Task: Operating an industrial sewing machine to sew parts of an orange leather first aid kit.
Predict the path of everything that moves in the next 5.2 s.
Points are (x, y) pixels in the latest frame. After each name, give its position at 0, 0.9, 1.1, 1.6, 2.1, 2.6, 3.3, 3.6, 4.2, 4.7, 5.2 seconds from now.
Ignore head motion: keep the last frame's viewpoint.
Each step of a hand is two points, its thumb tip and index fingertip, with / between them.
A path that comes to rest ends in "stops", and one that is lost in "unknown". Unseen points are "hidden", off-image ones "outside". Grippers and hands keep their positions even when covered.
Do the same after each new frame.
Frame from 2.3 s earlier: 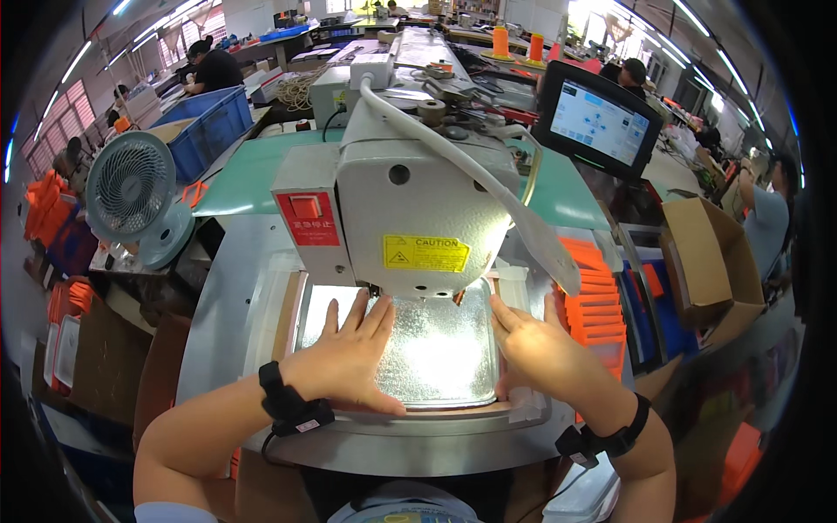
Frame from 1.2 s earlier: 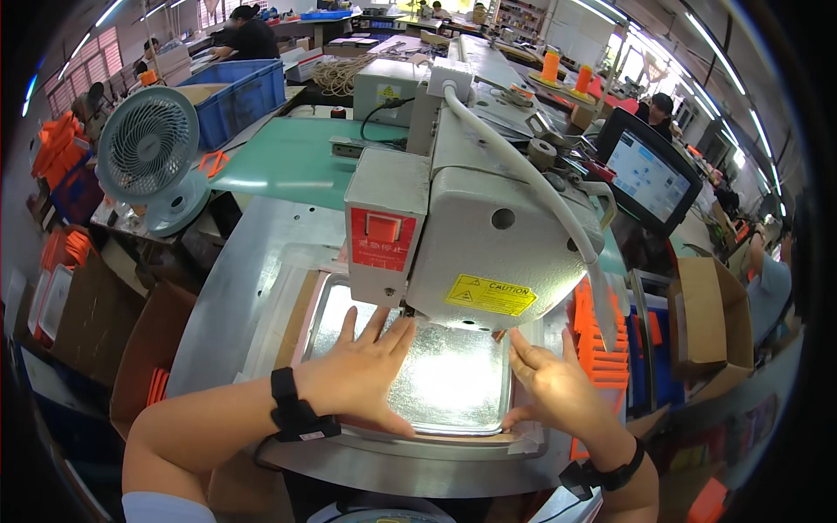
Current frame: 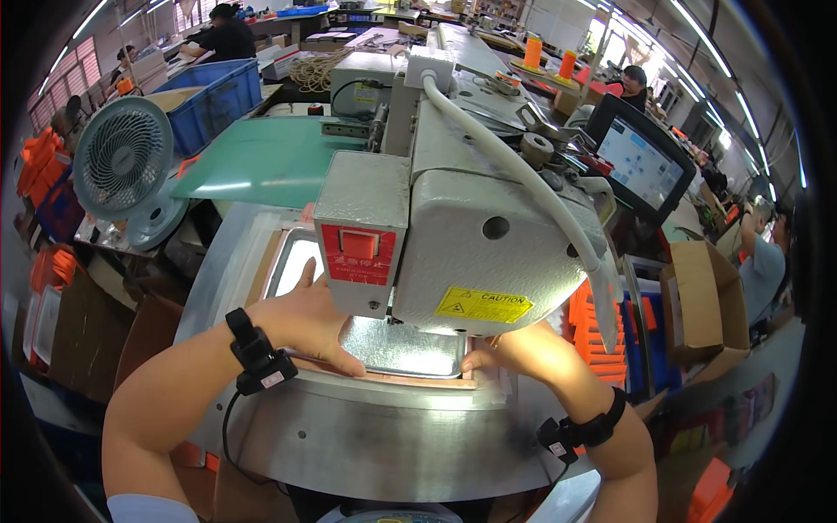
orange first aid kit shell with silver lining: (373, 333) (424, 341) (428, 338) (408, 341) (391, 358) (345, 353) (225, 336) (223, 325) (228, 311) (215, 317) (174, 336)
left hand: (356, 376)/(376, 303) (409, 359)/(411, 329) (418, 360)/(414, 319) (403, 391)/(379, 316) (285, 345)/(284, 303) (362, 480)/(320, 394) (216, 401)/(226, 359) (217, 380)/(227, 343) (223, 368)/(224, 320) (217, 351)/(226, 317) (222, 348)/(230, 373)
right hand: (460, 371)/(466, 316) (500, 350)/(496, 259) (498, 351)/(494, 267) (490, 364)/(500, 310) (486, 391)/(491, 359) (444, 380)/(437, 356) (494, 334)/(494, 339) (469, 339)/(467, 340) (493, 348)/(491, 336) (433, 383)/(431, 382) (402, 493)/(384, 479)

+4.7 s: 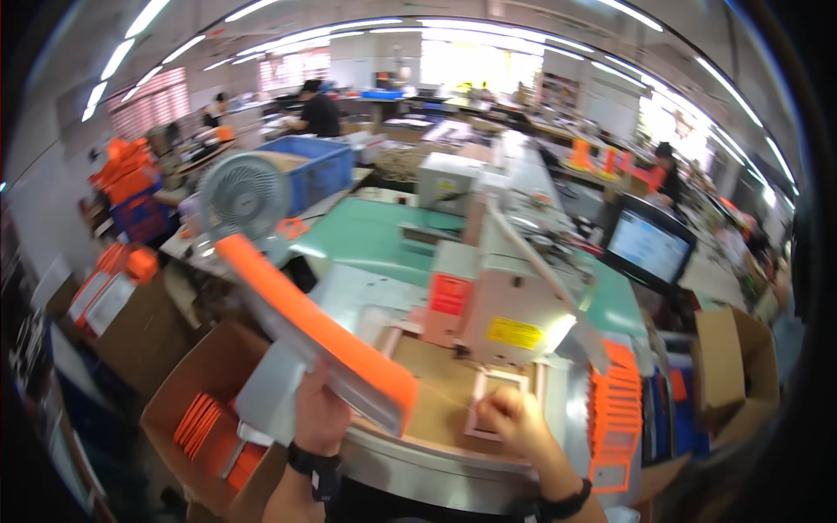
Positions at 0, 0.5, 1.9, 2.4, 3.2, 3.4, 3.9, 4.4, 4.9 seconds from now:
orange first aid kit shell with silver lining: (320, 337) (280, 343) (233, 402) hidden hidden hidden hidden hidden hidden
orange-edged clear label window: (609, 476) (609, 476) (609, 476) (609, 476) (595, 477) (579, 498) (583, 494) (559, 443) (492, 402)
left hand: (316, 361)/(328, 340) (317, 362)/(323, 378) (229, 420)/(198, 404) (219, 387)/(210, 365) (395, 433)/(408, 414) (396, 435)/(409, 416) (389, 438)/(400, 419) (437, 450)/(464, 414) (380, 389)/(406, 357)
right hand: (478, 416)/(476, 415) (439, 488)/(427, 477) (458, 471)/(443, 465) (422, 505)/(405, 486) (592, 493)/(609, 476) (583, 507)/(598, 488) (580, 502)/(599, 481) (570, 443)/(576, 437) (502, 403)/(506, 397)

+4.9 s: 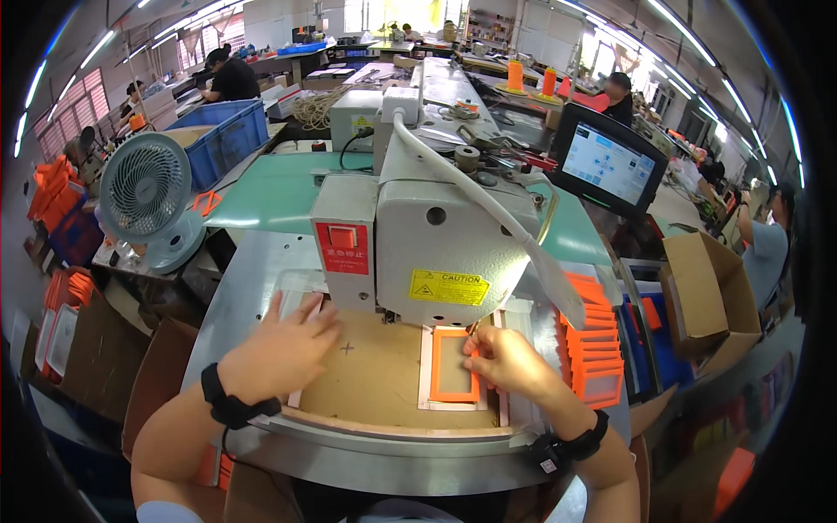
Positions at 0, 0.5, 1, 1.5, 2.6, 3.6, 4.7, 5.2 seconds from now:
orange first aid kit shell with silver lining: hidden hidden hidden hidden (585, 488) (667, 432) (393, 385) (399, 362)
left hand: (322, 372)/(343, 328) (419, 399)/(435, 357) (414, 400)/(437, 356) (408, 410)/(446, 391) (419, 401)/(451, 387) (473, 517)/(544, 497) (270, 358)/(310, 343) (304, 365)/(312, 327)
right hand: (466, 363)/(470, 355) (463, 366)/(467, 356) (491, 356)/(476, 340) (480, 394)/(478, 346) (543, 522)/outside outside/(685, 514) (518, 414)/(517, 402) (503, 408)/(493, 388)

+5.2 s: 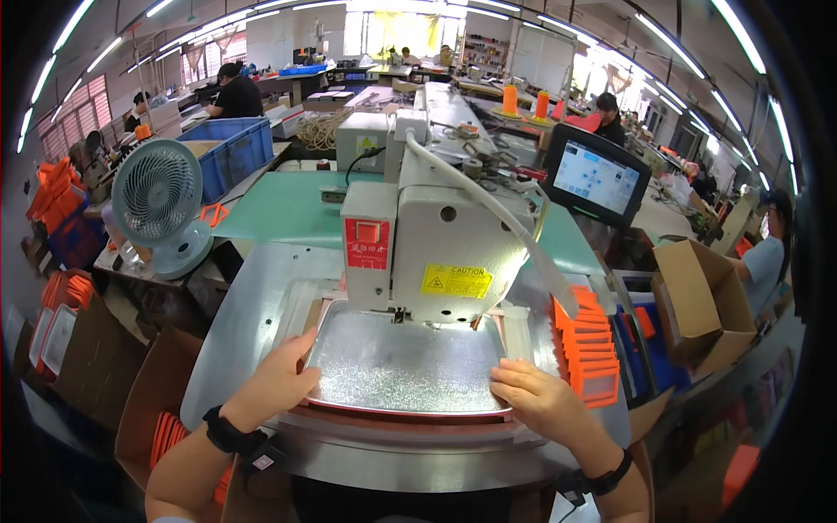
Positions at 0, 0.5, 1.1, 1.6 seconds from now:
left hand: (315, 367)/(323, 333) (313, 378)/(315, 337) (397, 368)/(412, 318) (398, 414)/(402, 348)
right hand: (506, 407)/(497, 388) (500, 429)/(490, 400) (487, 428)/(490, 402) (483, 430)/(491, 404)

